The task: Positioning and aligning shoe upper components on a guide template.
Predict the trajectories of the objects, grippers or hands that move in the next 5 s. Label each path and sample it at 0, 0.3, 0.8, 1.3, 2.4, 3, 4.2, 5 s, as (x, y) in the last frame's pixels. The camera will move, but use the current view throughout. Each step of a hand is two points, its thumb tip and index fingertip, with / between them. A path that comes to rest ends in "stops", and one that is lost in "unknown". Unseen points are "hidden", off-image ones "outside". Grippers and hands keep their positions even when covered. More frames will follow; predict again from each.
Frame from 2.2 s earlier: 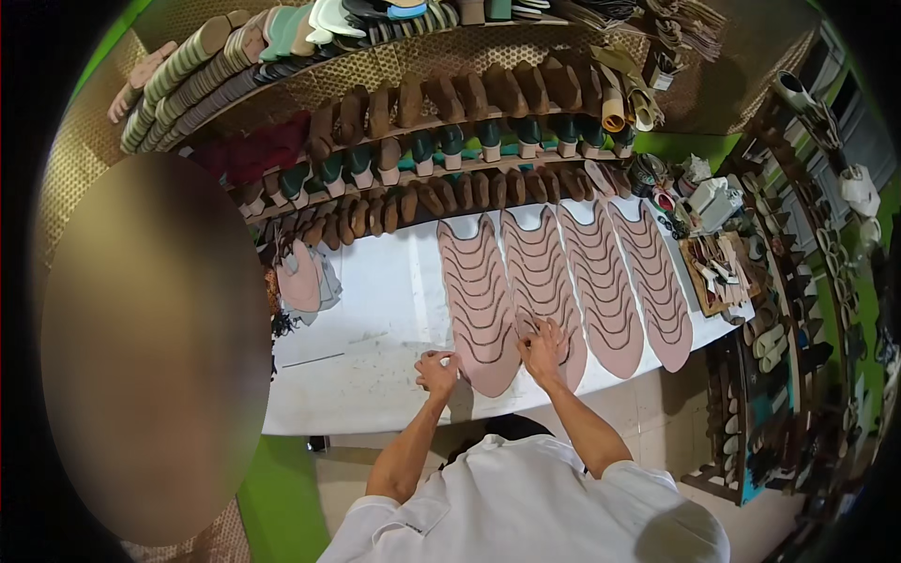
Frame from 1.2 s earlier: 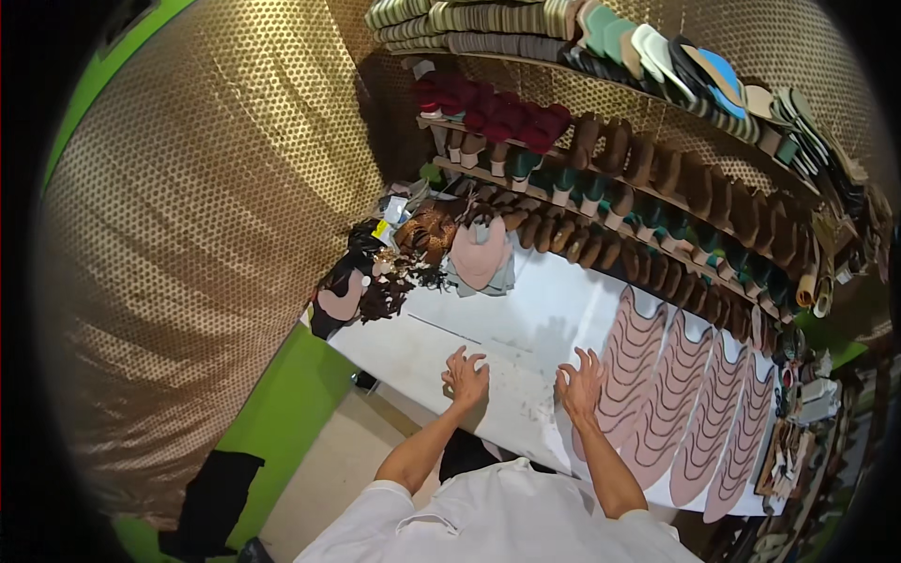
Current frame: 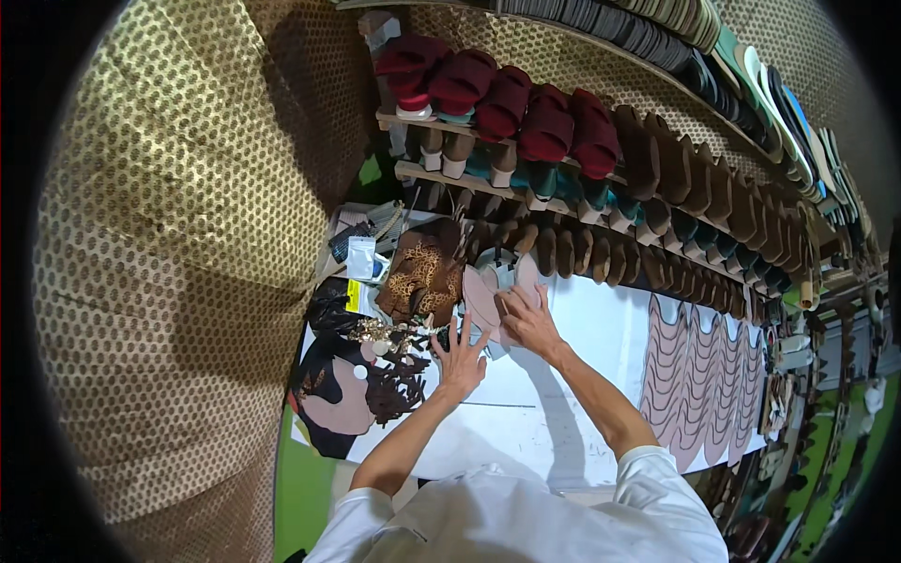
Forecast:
pink U-shaped shoe upper piece: (494, 311) (496, 312) (498, 285) (571, 205) (564, 442) (572, 436) (557, 441) (557, 441)
thin black reinforcement strip: (500, 405) (500, 405) (500, 405) (500, 405) (500, 405) (500, 405) (563, 435) (592, 452)
left hand: (482, 361)/(488, 333) (484, 360)/(492, 333) (484, 360)/(492, 333) (483, 363)/(490, 334) (515, 451)/(520, 431) (500, 415)/(502, 400) (529, 428)/(525, 422) (539, 432)/(539, 427)
right hand: (512, 329)/(508, 322) (515, 334)/(513, 328) (519, 279)/(524, 273) (598, 230)/(598, 224) (574, 467)/(577, 463) (546, 424)/(545, 421) (575, 438)/(577, 435) (611, 464)/(615, 460)

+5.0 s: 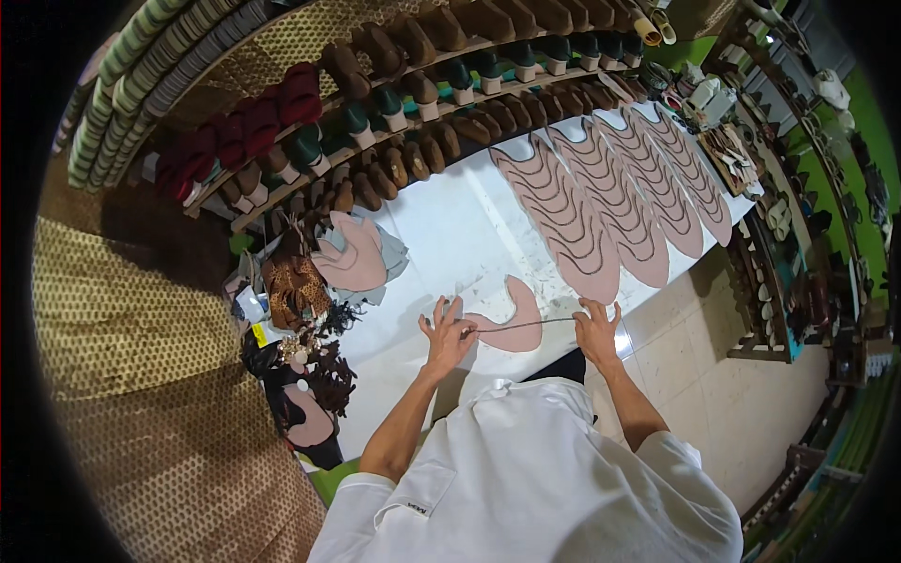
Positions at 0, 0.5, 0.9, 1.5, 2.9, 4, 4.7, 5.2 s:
left hand: (476, 338)/(474, 333) (465, 338)/(467, 323) (465, 338)/(469, 323) (467, 338)/(470, 322) (471, 335)/(468, 317) (474, 334)/(482, 318) stops
right hand: (575, 323)/(577, 316) (487, 336)/(487, 330) (480, 323)/(482, 320) (475, 316)/(475, 313) (496, 319)/(499, 319) (493, 323)/(497, 322) (494, 325)/(498, 323) (504, 324)/(508, 324)

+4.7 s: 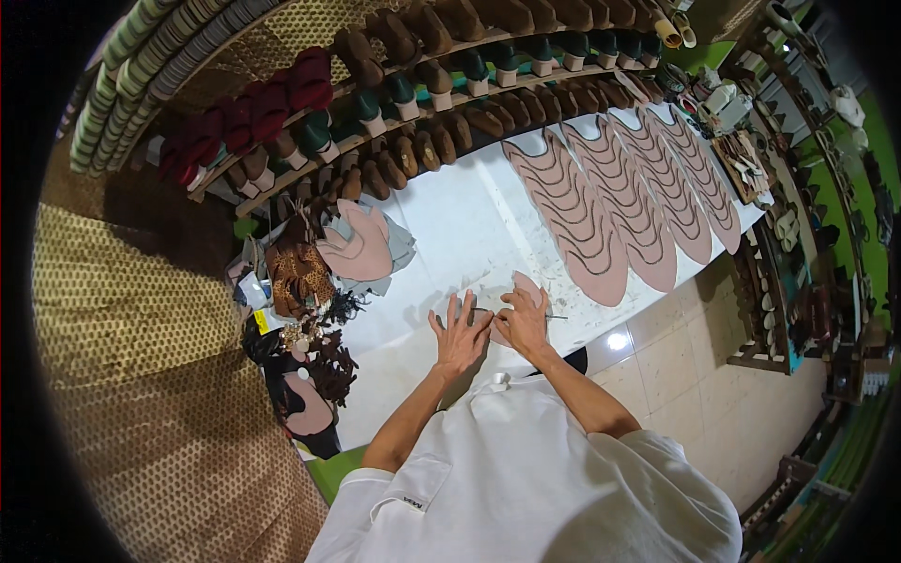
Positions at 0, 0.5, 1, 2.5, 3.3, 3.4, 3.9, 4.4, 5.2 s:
pink U-shaped shoe upper piece: (504, 331) (505, 333) (504, 331) (511, 334) (518, 335) stops
left hand: (485, 332)/(492, 315) (486, 332)/(491, 314) (486, 332)/(492, 312) (500, 339)/(500, 321) (500, 340)/(499, 323) (499, 340)/(499, 322) (497, 342)/(503, 321) (501, 341)/(505, 322) (507, 342)/(509, 321)
right hand: (499, 320)/(504, 319) (509, 320)/(513, 321) (506, 324)/(510, 324) (516, 326)/(518, 320) (527, 321)/(529, 318) (527, 321)/(529, 317) (527, 322)/(529, 318) (525, 316)/(527, 312) (524, 315)/(526, 310)

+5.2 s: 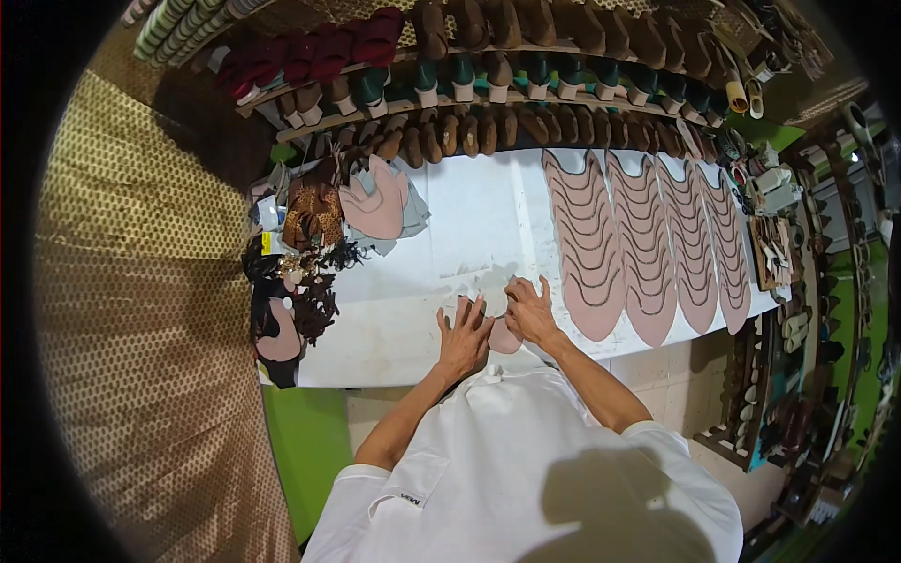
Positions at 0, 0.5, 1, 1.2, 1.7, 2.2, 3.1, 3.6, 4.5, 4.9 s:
pink U-shaped shoe upper piece: (503, 336) (504, 336) (502, 337) (498, 336) (499, 335) (495, 334) (473, 325) stops
thin black reinforcement strip: (501, 317) (500, 317) (496, 317) (494, 318) (496, 317) (496, 317) (475, 310) stops
left hand: (484, 339)/(493, 320) (485, 341)/(493, 319) (482, 339)/(491, 317) (482, 338)/(482, 310) (475, 333)/(458, 316) (461, 314)/(456, 314) (463, 328)/(470, 315) (464, 330)/(471, 311) (467, 331)/(476, 311) (471, 328)/(478, 308)
right hand: (509, 319)/(513, 315) (510, 319)/(513, 313) (502, 318)/(506, 316) (499, 318)/(504, 315) (511, 308)/(519, 300) (523, 309)/(530, 310) (499, 338)/(505, 332) (510, 316)/(515, 313) (509, 304)/(513, 300) (507, 300)/(512, 295)

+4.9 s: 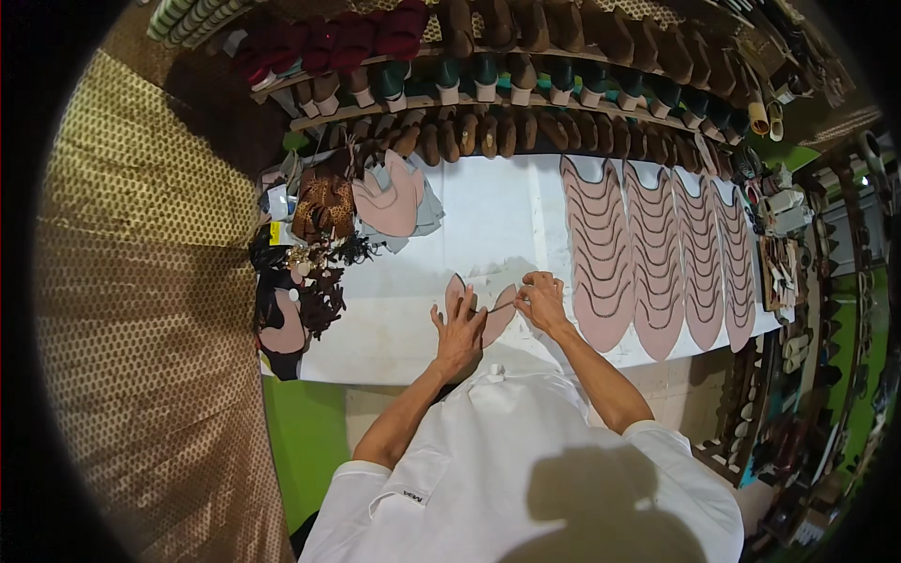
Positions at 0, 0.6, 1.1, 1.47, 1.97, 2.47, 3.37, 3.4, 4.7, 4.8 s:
left hand: (479, 330)/(487, 311) (481, 334)/(492, 312) (484, 334)/(494, 312) (489, 336)/(495, 311) (493, 335)/(495, 307) (496, 334)/(496, 309) (498, 324)/(498, 301) (497, 324)/(498, 301) (504, 314)/(501, 297) (503, 313)/(500, 297)
right hand: (516, 304)/(521, 300) (513, 298)/(516, 293) (510, 294)/(514, 290) (504, 291)/(507, 287) (504, 290)/(506, 284) (505, 291)/(508, 286) (506, 292)/(508, 287) (506, 292)/(508, 287) (513, 288)/(517, 284) (513, 288)/(517, 284)

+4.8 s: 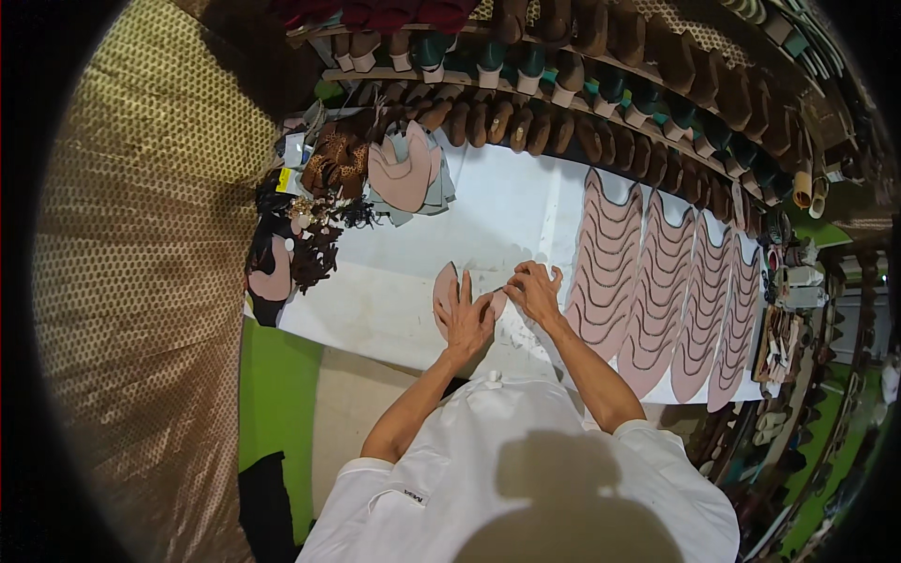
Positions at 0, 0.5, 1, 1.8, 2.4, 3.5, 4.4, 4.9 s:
left hand: (490, 312)/(491, 295) (488, 312)/(495, 294) (488, 314)/(495, 294) (453, 323)/(454, 299) (452, 319)/(453, 295) (444, 291)/(459, 280) stops
right hand: (506, 289)/(512, 287) (506, 288)/(512, 287) (509, 286)/(519, 285) (495, 315)/(496, 290) (467, 320)/(468, 305) (460, 298)/(466, 297) (459, 307)/(464, 299) (465, 308)/(469, 302)

